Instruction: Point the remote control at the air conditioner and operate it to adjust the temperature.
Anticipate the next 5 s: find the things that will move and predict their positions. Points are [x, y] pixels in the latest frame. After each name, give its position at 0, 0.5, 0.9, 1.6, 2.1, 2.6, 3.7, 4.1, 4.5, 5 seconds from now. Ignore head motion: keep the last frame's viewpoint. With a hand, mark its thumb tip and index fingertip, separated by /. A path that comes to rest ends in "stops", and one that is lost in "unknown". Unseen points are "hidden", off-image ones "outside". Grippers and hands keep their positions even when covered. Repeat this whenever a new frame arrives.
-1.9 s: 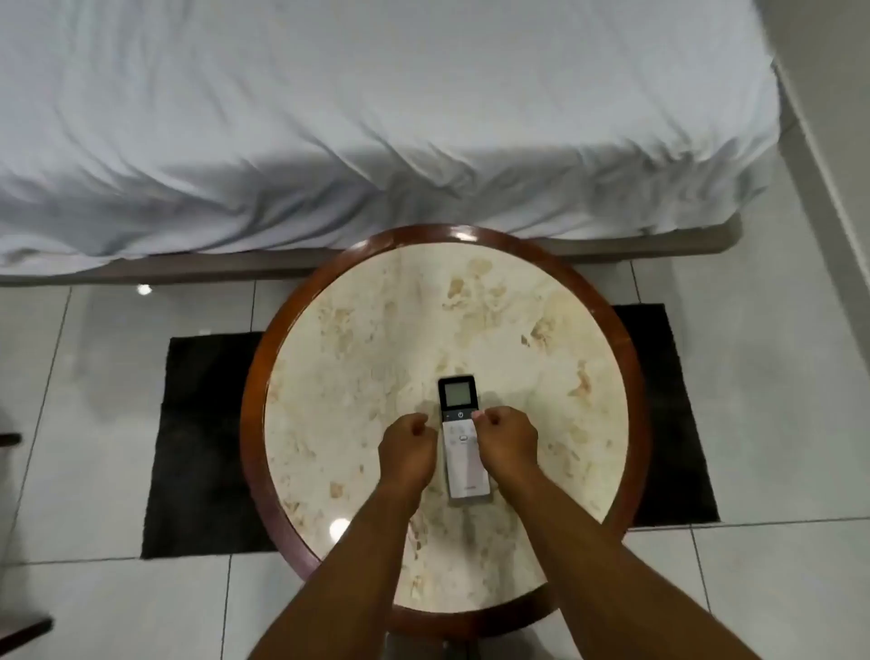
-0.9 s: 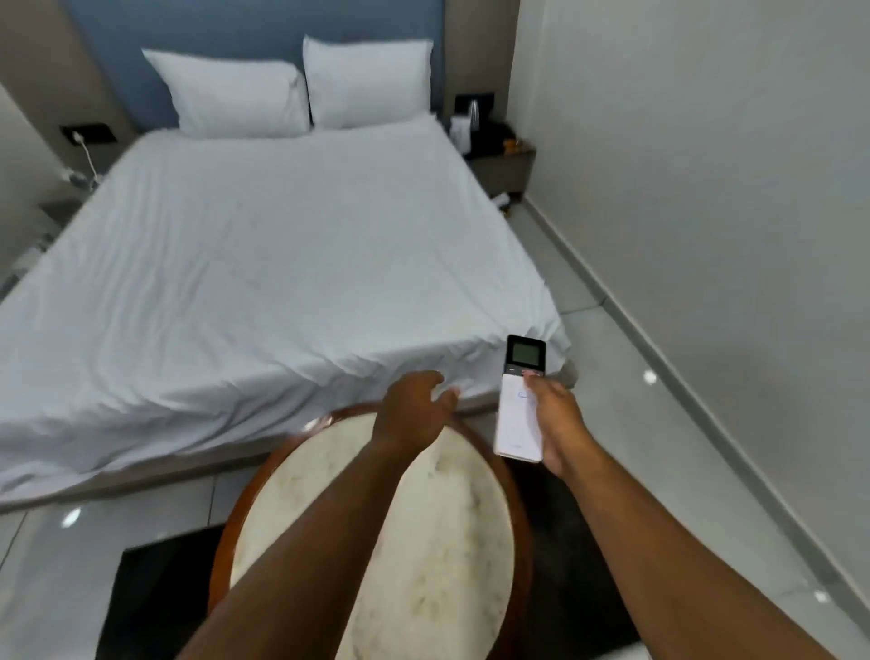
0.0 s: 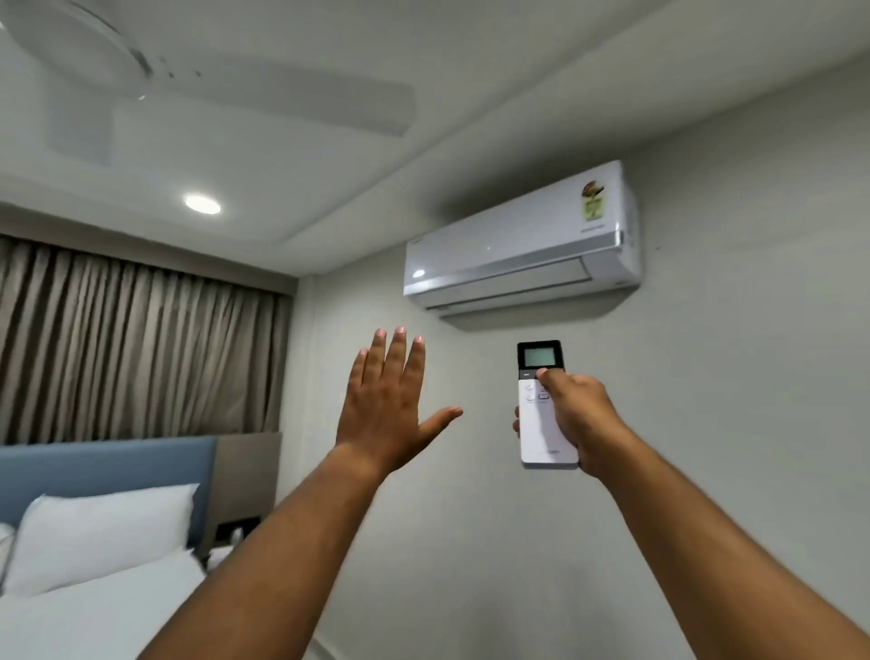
white and black air conditioner remote: [545, 404] [589, 364] [582, 363] [576, 364] [569, 371] [564, 374] [567, 378] [566, 383] [563, 387] [560, 388]
left hand: [462, 400]/[419, 329] [510, 358]/[461, 287] [500, 351]/[451, 284] [488, 356]/[439, 293] [478, 355]/[430, 291] [473, 358]/[425, 295] [478, 359]/[429, 294] [481, 359]/[433, 295] [484, 363]/[437, 301] [482, 365]/[434, 302]
right hand: [545, 372]/[539, 390] [584, 332]/[578, 352] [577, 330]/[570, 349] [574, 344]/[563, 351] [568, 356]/[559, 359] [562, 356]/[554, 359] [565, 357]/[555, 361] [564, 363]/[554, 367] [560, 367]/[553, 367] [557, 370]/[549, 369]

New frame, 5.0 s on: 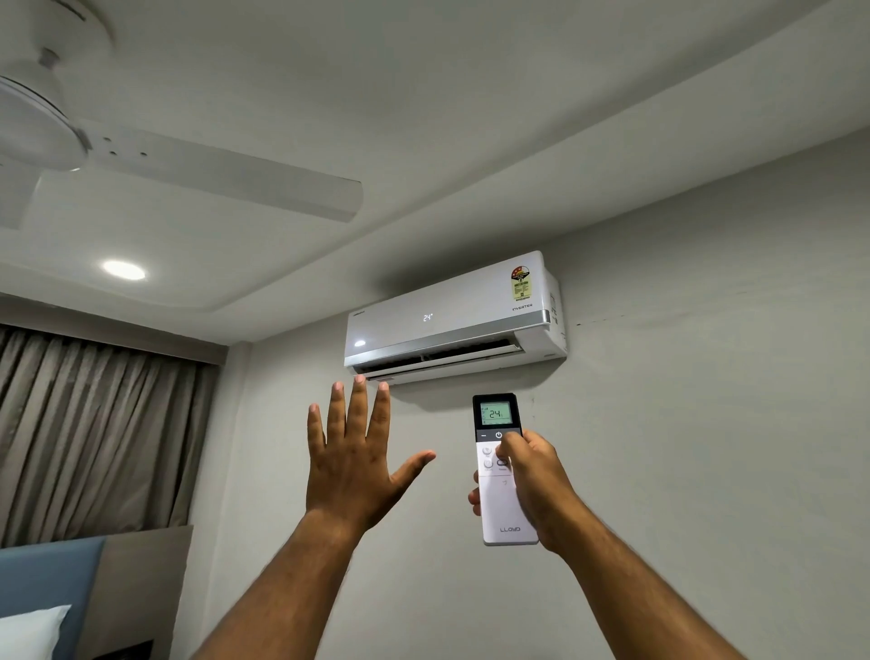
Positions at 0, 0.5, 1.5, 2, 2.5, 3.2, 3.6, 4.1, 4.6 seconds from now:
left hand: [427, 450]/[379, 387] [428, 453]/[380, 389] [424, 457]/[378, 392] [423, 457]/[376, 394] [419, 460]/[373, 397] [414, 465]/[366, 401] [412, 465]/[364, 403] stops

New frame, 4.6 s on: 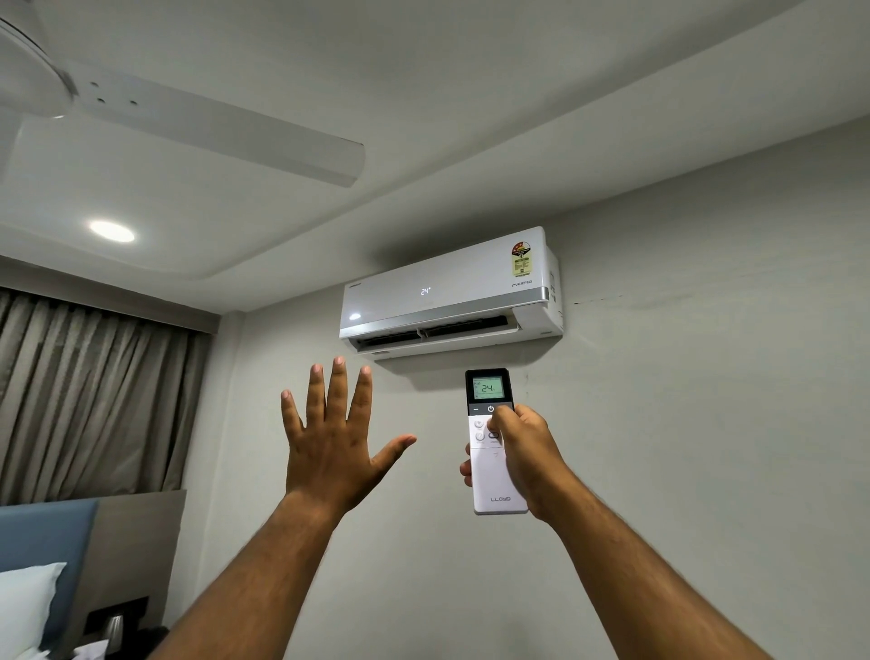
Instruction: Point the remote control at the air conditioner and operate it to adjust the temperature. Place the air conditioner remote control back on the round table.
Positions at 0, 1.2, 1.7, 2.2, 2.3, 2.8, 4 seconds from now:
white and black air conditioner remote: [493, 441] [496, 445] [487, 449] [413, 457] [372, 470] [149, 578] hidden
left hand: [409, 434]/[362, 372] [410, 434]/[362, 372] [405, 437]/[354, 373] [341, 428]/[329, 426] [315, 433]/[324, 452] [106, 563]/[123, 563] unknown
right hand: [491, 427]/[486, 427] [493, 431]/[486, 431] [490, 432]/[479, 436] [421, 439]/[410, 450] [387, 450]/[374, 459] [173, 552]/[141, 570] unknown

